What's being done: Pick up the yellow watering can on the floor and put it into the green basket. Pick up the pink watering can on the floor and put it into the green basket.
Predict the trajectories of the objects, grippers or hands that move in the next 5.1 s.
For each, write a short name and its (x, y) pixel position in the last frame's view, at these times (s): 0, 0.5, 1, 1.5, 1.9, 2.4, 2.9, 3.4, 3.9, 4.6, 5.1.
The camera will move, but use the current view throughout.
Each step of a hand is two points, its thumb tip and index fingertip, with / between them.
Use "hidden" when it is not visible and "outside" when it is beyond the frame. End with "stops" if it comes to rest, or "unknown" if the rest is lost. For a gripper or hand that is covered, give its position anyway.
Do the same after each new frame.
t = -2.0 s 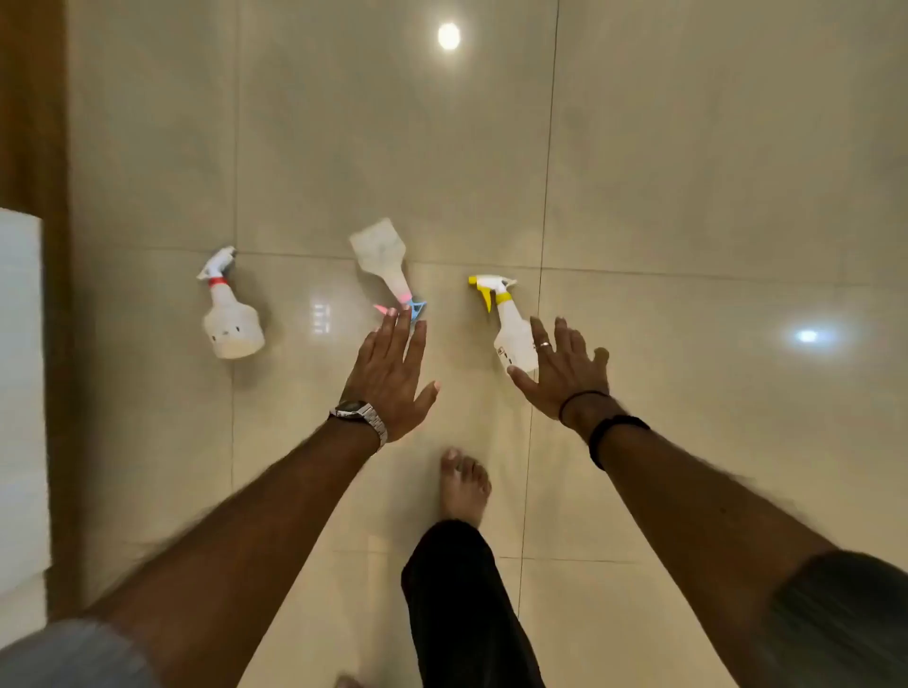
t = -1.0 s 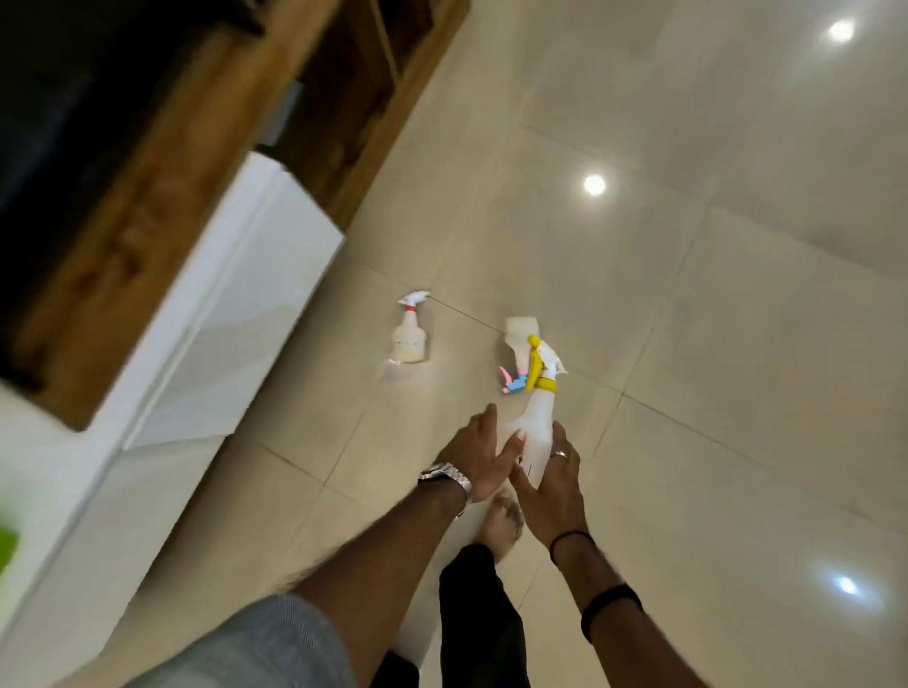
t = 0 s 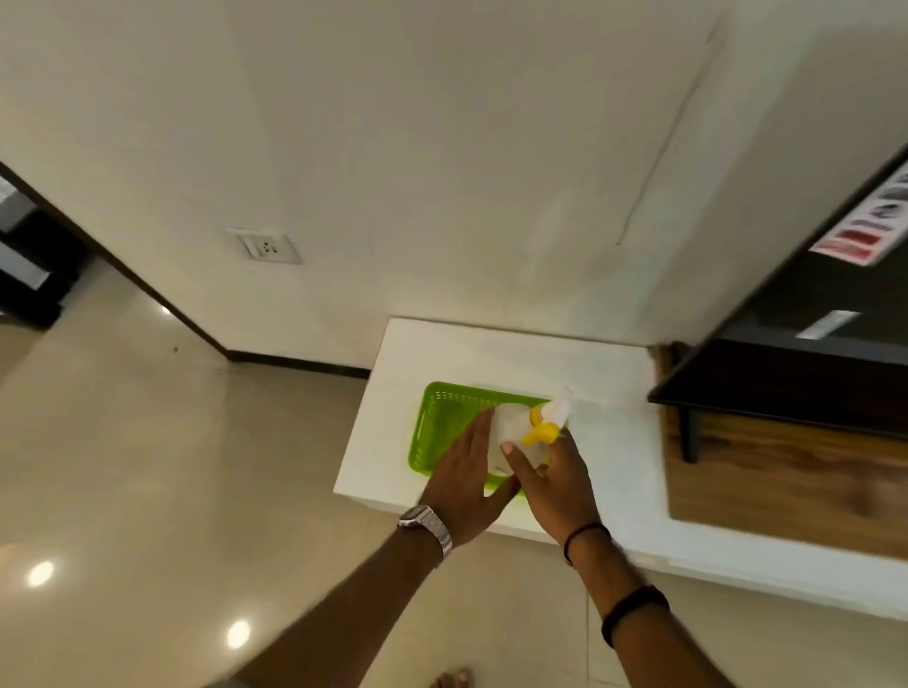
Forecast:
spray bottle with yellow trigger: (521, 433) (451, 444) stops
spray bottle with pink and blue trigger: outside outside outside outside outside outside outside outside outside (595, 476) (500, 436)
left hand: (519, 469)/(484, 407) (442, 480)/(422, 437) (441, 542)/(393, 499) outside outside outside outside outside outside (566, 484)/(548, 456) (491, 469)/(474, 444)
right hand: (506, 447)/(521, 432) (447, 453)/(460, 431) (501, 525)/(521, 474) outside outside outside outside outside outside (589, 497)/(591, 464) (493, 448)/(501, 434)

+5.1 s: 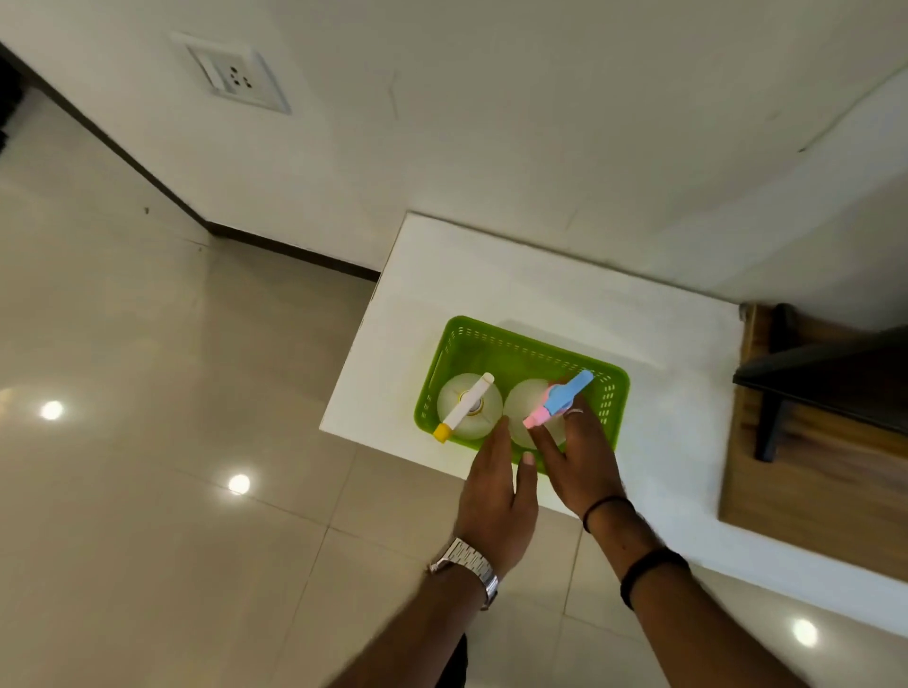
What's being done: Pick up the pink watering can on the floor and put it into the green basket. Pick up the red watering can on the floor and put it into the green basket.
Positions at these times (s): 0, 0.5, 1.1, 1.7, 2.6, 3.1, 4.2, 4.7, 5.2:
spray bottle with pink and blue trigger: (541, 407) (534, 427) (530, 421) stops
spray bottle with red collar: outside outside outside outside outside outside outside (684, 475) (609, 379)
left hand: (525, 454)/(505, 413) (493, 488)/(481, 444) outside outside outside outside outside (546, 573)/(553, 500) (490, 534)/(502, 469)
right hand: (530, 422)/(540, 401) (529, 460)/(557, 415) outside outside outside outside outside (685, 500)/(719, 465) (597, 384)/(627, 365)

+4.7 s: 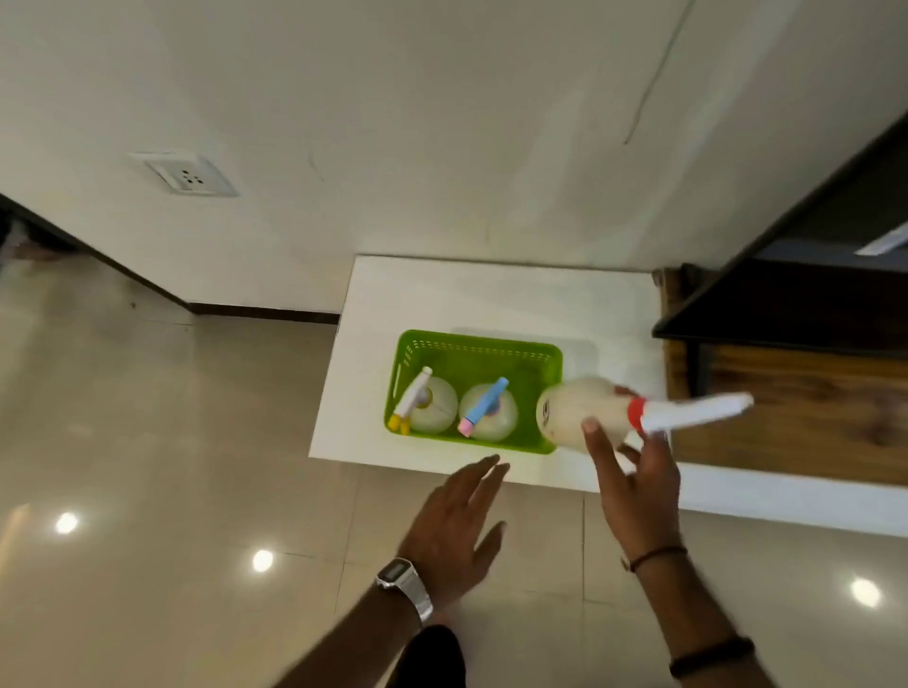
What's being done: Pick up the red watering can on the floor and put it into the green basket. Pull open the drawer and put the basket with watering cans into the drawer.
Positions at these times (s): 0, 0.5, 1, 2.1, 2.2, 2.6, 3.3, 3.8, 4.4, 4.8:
spray bottle with red collar: (599, 414) (534, 353) (530, 371) stops
white drawer: (488, 462) (488, 462) (488, 462) (488, 462) (488, 462) (535, 486) (508, 477) (496, 504) (489, 546) (485, 568)
left hand: (505, 522)/(502, 461) (463, 508)/(465, 451) (459, 497)/(464, 438) (326, 453)/(326, 448) (325, 451)/(325, 447) (322, 448)/(317, 454) (414, 547)/(409, 487) (420, 597)/(403, 528) outside/(394, 608) outside/(398, 651)
right hand: (591, 428)/(617, 397) (521, 358)/(544, 338) (517, 377)/(539, 375) (547, 505)/(566, 463) (534, 533)/(551, 490) (472, 546)/(488, 501) (493, 540)/(520, 492) (487, 606)/(518, 544) outside/(513, 627) outside/(510, 672)

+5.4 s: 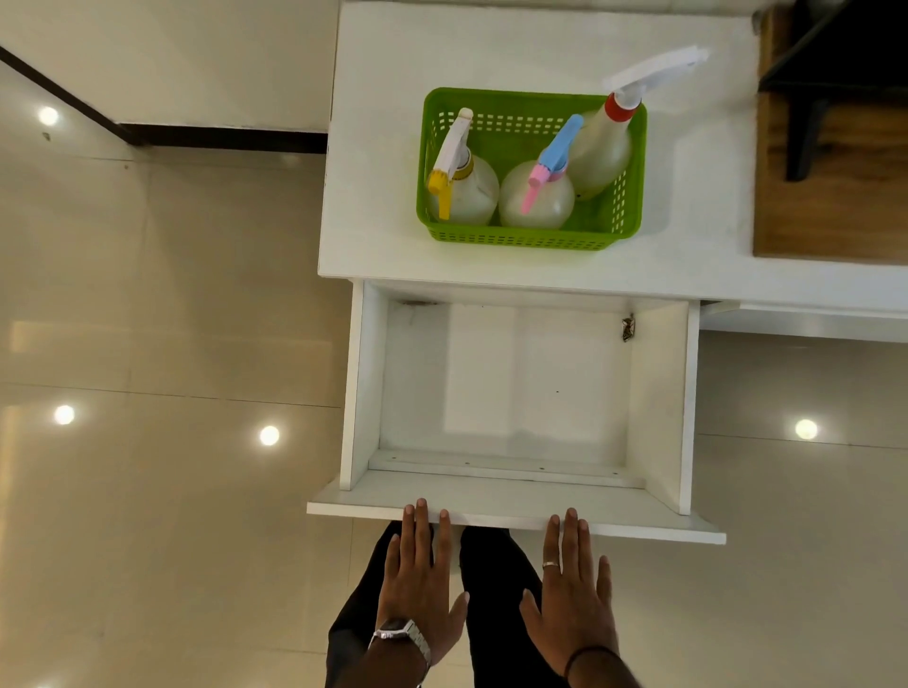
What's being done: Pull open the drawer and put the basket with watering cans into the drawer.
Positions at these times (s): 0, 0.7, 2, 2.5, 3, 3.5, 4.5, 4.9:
spray bottle with yellow trigger: (461, 183) (461, 183) (435, 402) (419, 439) (411, 435) (401, 434) (392, 439) (394, 418)
spray bottle with pink and blue trigger: (538, 190) (538, 190) (512, 404) (474, 441) (458, 440) (443, 440) (442, 440) (443, 420)
spray bottle with red collar: (600, 148) (600, 148) (569, 355) (517, 408) (497, 408) (480, 409) (478, 410) (480, 388)
green plastic basket: (532, 169) (532, 169) (504, 376) (470, 421) (455, 421) (439, 422) (438, 423) (439, 402)
left hand: (477, 588)/(443, 511) (422, 379)/(388, 325) (398, 410)/(406, 381) (400, 429)/(403, 440) (396, 409)/(406, 434) (392, 417)/(379, 427) (375, 488)/(405, 509) (370, 443)/(399, 476)
right hand: (521, 583)/(562, 519) (571, 405)/(614, 355) (604, 409)/(601, 381) (544, 450)/(544, 439) (526, 448)/(523, 434) (505, 457)/(504, 431) (558, 516)/(550, 522) (556, 469)/(550, 486)

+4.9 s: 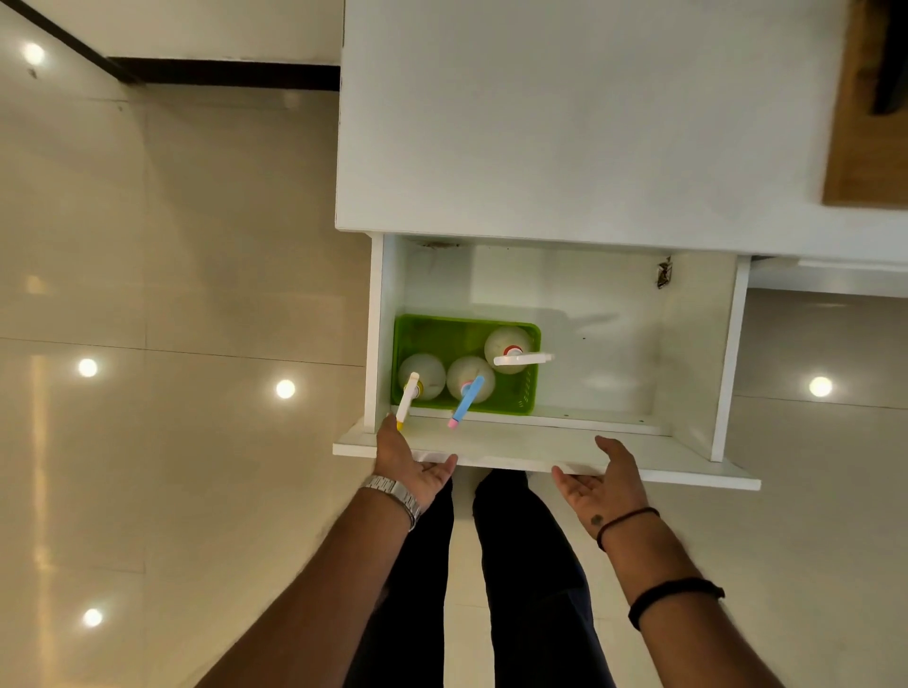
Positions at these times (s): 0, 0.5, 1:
spray bottle with yellow trigger: (418, 380) (423, 318) (433, 257)
spray bottle with pink and blue trigger: (470, 383) (474, 321) (479, 261)
spray bottle with red collar: (508, 350) (514, 288) hidden
green plastic basket: (465, 365) (470, 302) (476, 265)
white drawer: (550, 360) (555, 322) (559, 285)
left hand: (396, 406)/(425, 438) (413, 324)/(425, 355) (429, 238)/(440, 264)
right hand: (588, 435)/(581, 450) (595, 352)/(585, 365) (617, 266)/(601, 308)

